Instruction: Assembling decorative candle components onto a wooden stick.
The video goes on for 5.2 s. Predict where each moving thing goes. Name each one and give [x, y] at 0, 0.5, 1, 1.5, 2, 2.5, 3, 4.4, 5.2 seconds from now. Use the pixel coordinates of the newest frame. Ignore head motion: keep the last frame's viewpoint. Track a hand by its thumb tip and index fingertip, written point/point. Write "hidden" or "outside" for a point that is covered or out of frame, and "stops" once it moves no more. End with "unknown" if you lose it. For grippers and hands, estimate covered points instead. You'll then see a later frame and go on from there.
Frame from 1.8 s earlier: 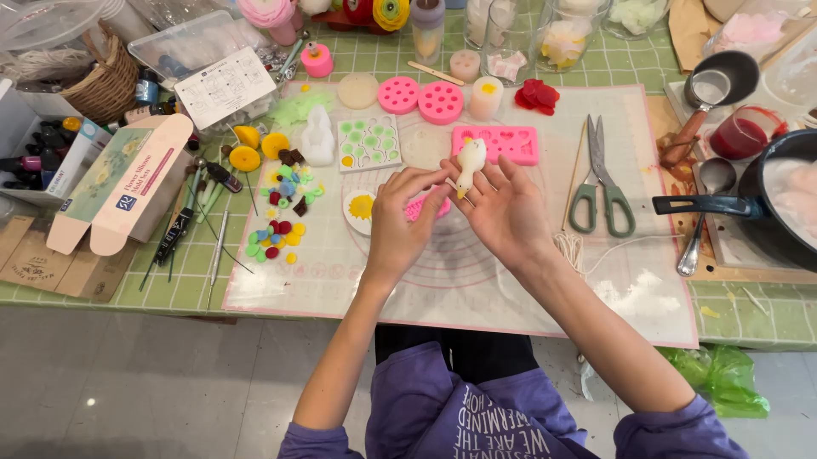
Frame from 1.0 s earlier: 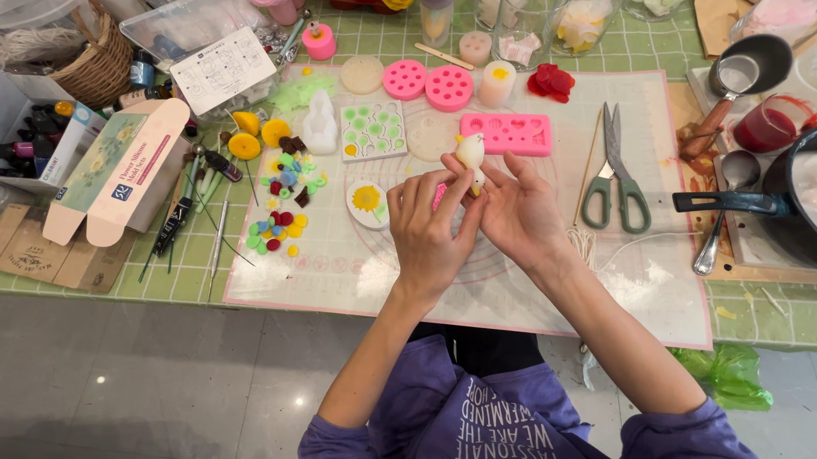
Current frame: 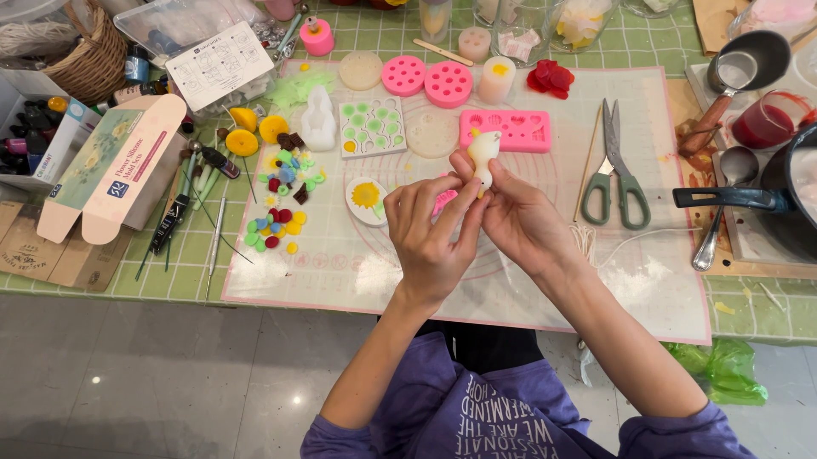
white wax duck figure: [484, 154] [486, 155] [489, 154] [487, 157] [500, 152] [527, 141] [509, 156] [346, 99] [357, 45]
left hand: [484, 198]/[478, 178] [486, 202]/[478, 178] [469, 210]/[463, 192] [468, 213]/[463, 192] [433, 202]/[414, 187] [377, 203]/[360, 194] [458, 169]/[437, 139] [339, 87]/[340, 79] [359, 31]/[339, 23]
right hand: [497, 162]/[468, 155] [500, 163]/[471, 153] [503, 161]/[477, 152] [500, 167]/[477, 158] [515, 159]/[492, 148] [545, 147]/[514, 139] [535, 150]/[499, 154] [531, 166]/[486, 170] [494, 187]/[466, 191]

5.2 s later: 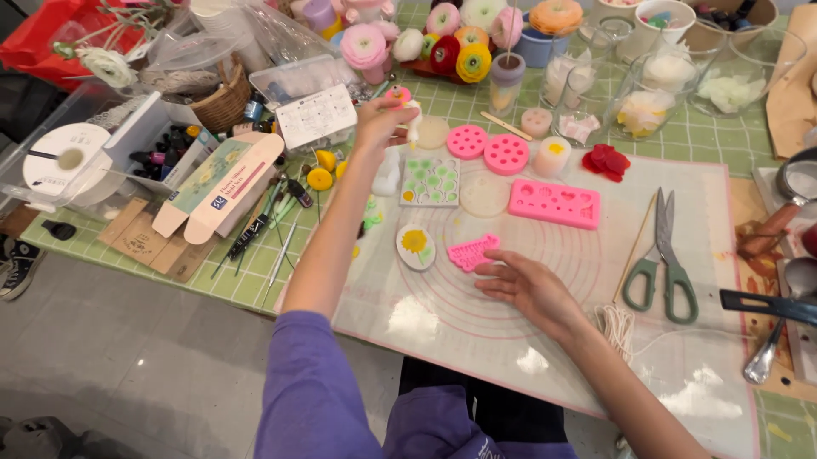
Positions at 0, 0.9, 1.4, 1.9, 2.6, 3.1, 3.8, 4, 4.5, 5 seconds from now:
white wax duck figure: [412, 120] [436, 122] [428, 125] stops
translucent silicone candle mold: [506, 84] [506, 84] [506, 84] [506, 84] [506, 84] [507, 88] [534, 181] [540, 209] [489, 190] [486, 188]
flower pot candle on wooden stick: [507, 80] [507, 80] [507, 80] [507, 80] [507, 80] [511, 77] [534, 181] [540, 209] [489, 180] [485, 173]
bundle of white wick string: [614, 330] [614, 330] [614, 330] [614, 330] [614, 330] [614, 330] [614, 330] [614, 330] [668, 337] [720, 343]
left hand: [416, 110]/[401, 100] [439, 115]/[430, 112] [436, 114]/[427, 114] [357, 71]/[355, 60] [408, 151]/[401, 138] [419, 158]/[415, 144] [447, 158]/[448, 152] [491, 201]/[506, 176] [509, 224]/[516, 192] [515, 204]/[510, 187]
right hand: [511, 255]/[486, 254] [513, 271]/[493, 272] [517, 277]/[496, 278] [534, 287]/[514, 288] [535, 85]/[556, 62] [492, 87]/[522, 50] [578, 154]/[574, 157] [562, 197]/[573, 189] [554, 292]/[601, 249] [732, 367]/[730, 322]

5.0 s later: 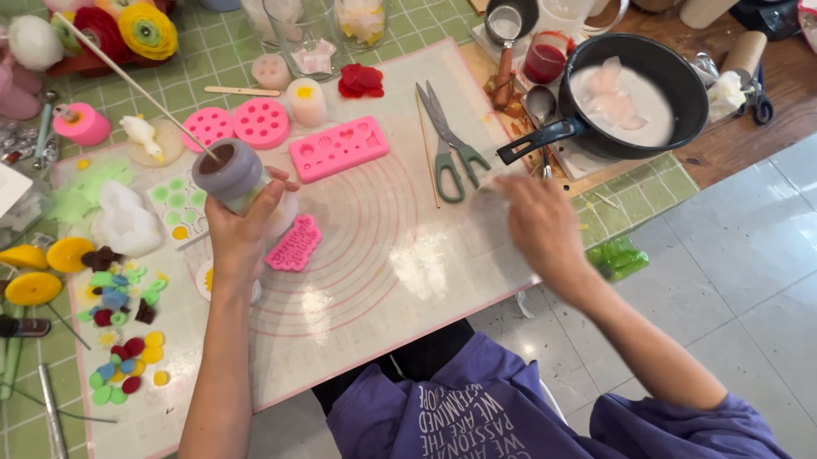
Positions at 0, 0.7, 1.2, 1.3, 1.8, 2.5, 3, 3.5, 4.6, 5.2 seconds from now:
translucent silicone candle mold: [243, 185] [289, 148] [350, 141] [347, 141] [342, 146] [345, 153] [349, 154] [359, 156] [348, 138] [356, 124]
flower pot candle on wooden stick: [230, 171] [288, 145] [355, 141] [351, 142] [342, 149] [347, 157] [351, 158] [362, 157] [358, 152] [363, 141]
bundle of white wick string: [500, 198] [537, 189] stops
left hand: [280, 186]/[267, 171] [335, 185]/[288, 129] [361, 173]/[335, 95] [357, 185]/[323, 103] [330, 157]/[313, 133] [323, 153]/[318, 135] [310, 149]/[319, 138] [315, 151]/[327, 151] [334, 163]/[337, 167] [328, 158]/[337, 157]
right hand: [512, 214]/[494, 183] [390, 145]/[340, 116] [380, 134]/[350, 110] [374, 137]/[352, 123] [356, 149]/[345, 117] [363, 144]/[347, 134] [371, 136]/[352, 138] [382, 132]/[374, 151] [394, 121]/[379, 130] [410, 113]/[394, 121]

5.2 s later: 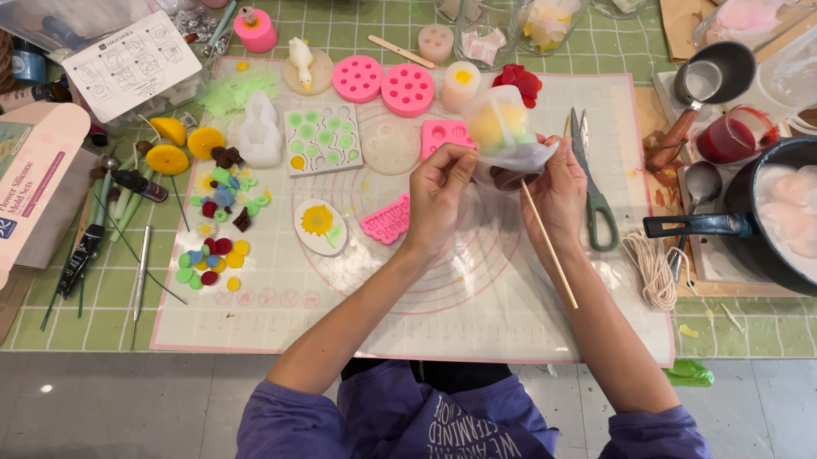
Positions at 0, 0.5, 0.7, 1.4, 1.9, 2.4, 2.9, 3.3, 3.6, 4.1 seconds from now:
translucent silicone candle mold: [506, 130] [577, 137] [539, 150] [498, 162] [489, 154] [480, 135] [473, 124] [468, 139] [476, 142] [486, 133]
flower pot candle on wooden stick: [506, 150] [579, 142] [546, 157] [504, 171] [489, 159] [480, 155] [468, 148] [471, 156] [473, 172] [483, 167]
left hand: [470, 157]/[478, 159] [462, 153]/[469, 171] [499, 176]/[468, 174] [514, 188]/[487, 152] [467, 148]/[474, 136] [461, 143]/[467, 135] [427, 135]/[438, 142] [420, 131]/[436, 131] [440, 138]/[450, 148] [459, 140]/[453, 153]
right hand: [568, 143]/[548, 144] [597, 126]/[579, 122] [594, 146]/[579, 138] [537, 145]/[518, 144] [522, 160]/[523, 145] [507, 164]/[500, 133] [496, 165]/[497, 144] [501, 159]/[490, 144] [510, 163]/[485, 145] [529, 148]/[502, 146]

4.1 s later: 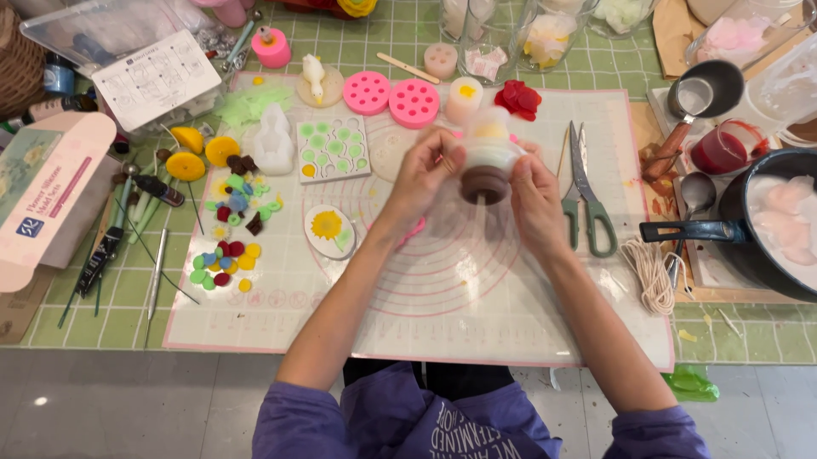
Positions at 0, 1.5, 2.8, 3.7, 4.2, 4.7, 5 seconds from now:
translucent silicone candle mold: [488, 143] [483, 165] [487, 191] [477, 165] [480, 171] [486, 177] [498, 174]
flower pot candle on wooden stick: [485, 175] [477, 198] [485, 220] [478, 194] [483, 199] [487, 208] [491, 210]
left hand: [462, 149]/[456, 162] [452, 149]/[454, 156] [458, 163]/[456, 171] [458, 174]/[447, 169] [464, 177]/[471, 157] [477, 191]/[478, 178] [474, 182]/[479, 181]
right hand: [528, 156]/[503, 156] [524, 175]/[491, 165] [533, 198]/[495, 179] [503, 191]/[489, 152] [505, 195]/[498, 182] [509, 200]/[492, 189] [521, 196]/[513, 191]

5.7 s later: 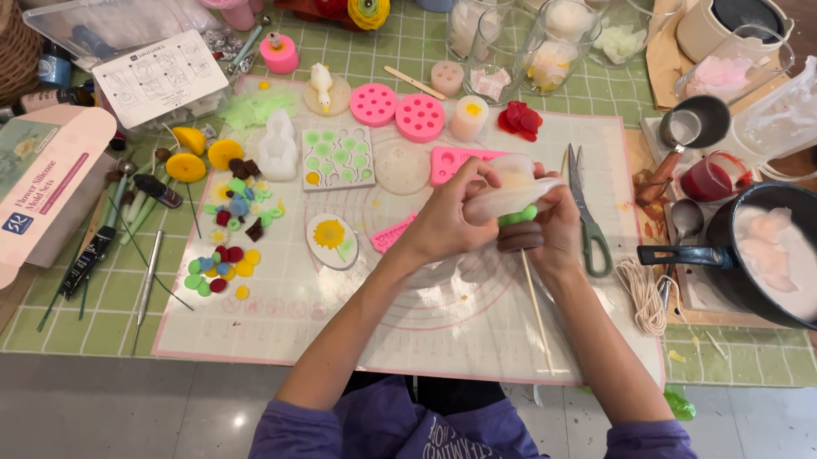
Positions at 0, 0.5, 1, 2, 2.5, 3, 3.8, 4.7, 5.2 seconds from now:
translucent silicone candle mold: [509, 189] [507, 189] [504, 192] [514, 204] [519, 215] [504, 208] [492, 176] [538, 136] [517, 115]
flower pot candle on wooden stick: [517, 222] [504, 224] [500, 229] [533, 235] [555, 251] [540, 240] [493, 212] [501, 241] [501, 241]
left hand: [494, 224]/[493, 188] [479, 222]/[475, 167] [475, 221]/[480, 177] [483, 223]/[493, 213] [486, 230]/[507, 211] [471, 213]/[499, 202] [473, 176]/[480, 171] [524, 133]/[521, 123] [507, 144]/[501, 116]
right hand: [539, 192]/[533, 178] [546, 194]/[551, 192] [537, 201]/[538, 199] [548, 199]/[533, 195] [541, 197]/[520, 197] [527, 197]/[489, 209] [520, 180]/[507, 172] [559, 148]/[547, 132] [521, 136]/[529, 135]

